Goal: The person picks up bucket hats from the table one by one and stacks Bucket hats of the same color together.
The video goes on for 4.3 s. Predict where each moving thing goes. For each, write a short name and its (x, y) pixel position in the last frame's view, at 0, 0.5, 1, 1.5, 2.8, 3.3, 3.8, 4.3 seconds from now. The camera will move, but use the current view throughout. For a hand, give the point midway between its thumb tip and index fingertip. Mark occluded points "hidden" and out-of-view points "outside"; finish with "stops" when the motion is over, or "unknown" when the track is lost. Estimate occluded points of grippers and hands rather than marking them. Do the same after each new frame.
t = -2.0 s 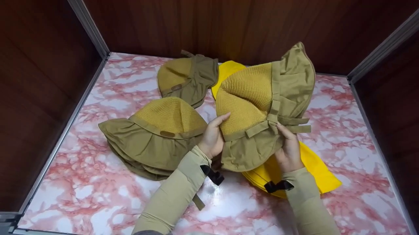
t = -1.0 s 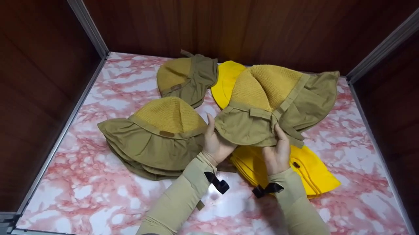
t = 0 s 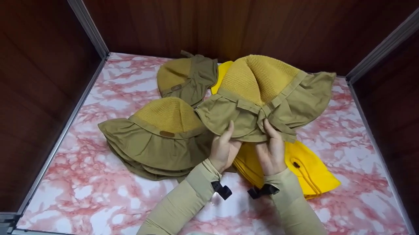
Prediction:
khaki bucket hat with mustard knit crown: (263, 101) (252, 105) (242, 111) (233, 114) (210, 126) (185, 126) (164, 131) (162, 132)
left hand: (240, 115) (230, 111) (212, 113) (198, 112) (156, 110) (123, 115) (102, 118) (104, 124)
right hand: (268, 114) (274, 114) (295, 115) (294, 114) (274, 119) (250, 125) (228, 133) (224, 135)

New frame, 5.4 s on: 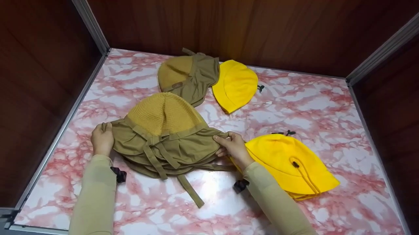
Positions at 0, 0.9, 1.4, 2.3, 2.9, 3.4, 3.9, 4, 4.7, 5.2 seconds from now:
yellow bucket hat with green sprout: (236, 85) (236, 85) (236, 85) (238, 82) (247, 83) (251, 91) (263, 99) (260, 97) (255, 93) (251, 90)
left hand: (112, 124) (109, 121) (105, 119) (180, 97) (212, 96) (223, 97) (235, 100) (236, 102) (243, 108) (247, 109)
right hand: (220, 137) (223, 134) (247, 103) (238, 100) (251, 101) (262, 107) (276, 124) (279, 124) (279, 111) (271, 106)

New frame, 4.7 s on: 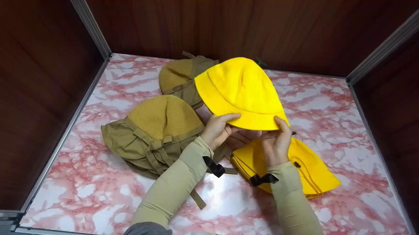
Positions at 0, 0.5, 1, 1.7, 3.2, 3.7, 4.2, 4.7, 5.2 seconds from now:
yellow bucket hat with green sprout: (242, 93) (241, 93) (247, 97) (248, 97) (267, 99) (281, 104) (281, 111) (283, 136) (287, 158)
left hand: (242, 110) (246, 111) (244, 110) (242, 108) (233, 97) (239, 98) (240, 103) (249, 121) (249, 141)
right hand: (279, 112) (270, 106) (276, 107) (278, 108) (288, 112) (318, 113) unknown

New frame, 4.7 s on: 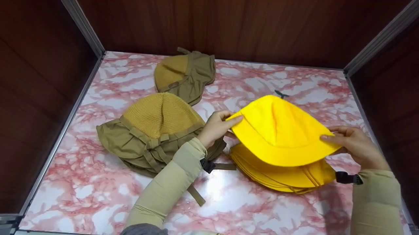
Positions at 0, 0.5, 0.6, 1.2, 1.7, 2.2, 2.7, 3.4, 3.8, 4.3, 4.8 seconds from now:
yellow bucket hat with green sprout: (280, 131) (285, 153) (285, 154) (285, 158) (284, 160) (283, 159) (281, 151) stops
left hand: (246, 117) (247, 137) (246, 139) (245, 147) (245, 145) (244, 148) (258, 129) (216, 85) (200, 85) (193, 86) (192, 88)
right hand: (325, 133) (326, 153) (325, 155) (321, 161) (320, 162) (320, 154) (288, 138) (257, 99) (228, 79) (203, 92) (204, 97)

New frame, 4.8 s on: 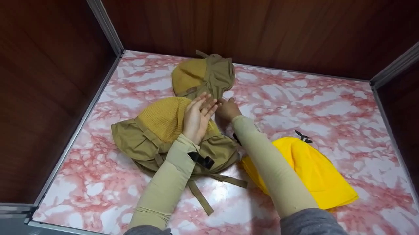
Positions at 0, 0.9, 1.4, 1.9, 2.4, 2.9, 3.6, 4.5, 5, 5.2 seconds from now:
khaki bucket hat with mustard knit crown: (203, 78) (231, 90) (241, 91) (247, 85) (250, 80) (245, 90) (232, 92) (234, 100) (233, 104) (231, 109)
left hand: (208, 94) (211, 95) (215, 95) (223, 95) (226, 83) (218, 81) (210, 83) (196, 92) (182, 88) (182, 95)
right hand: (219, 101) (243, 104) (250, 100) (256, 87) (260, 89) (251, 100) (271, 93) (288, 98) (291, 101) (289, 104)

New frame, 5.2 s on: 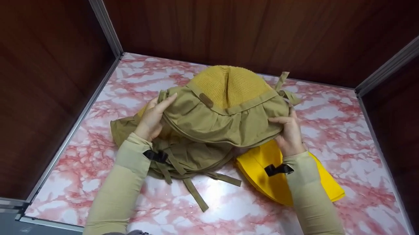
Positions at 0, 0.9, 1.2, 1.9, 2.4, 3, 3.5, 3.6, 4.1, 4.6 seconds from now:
khaki bucket hat with mustard knit crown: (227, 108) (190, 121) (179, 128) (177, 130) stops
left hand: (181, 93) (136, 106) (126, 110) (127, 116) (140, 110) (175, 120) (178, 120) (179, 120) unknown
right hand: (280, 105) (244, 117) (232, 125) (229, 128) (230, 121) (201, 132) (201, 133) stops

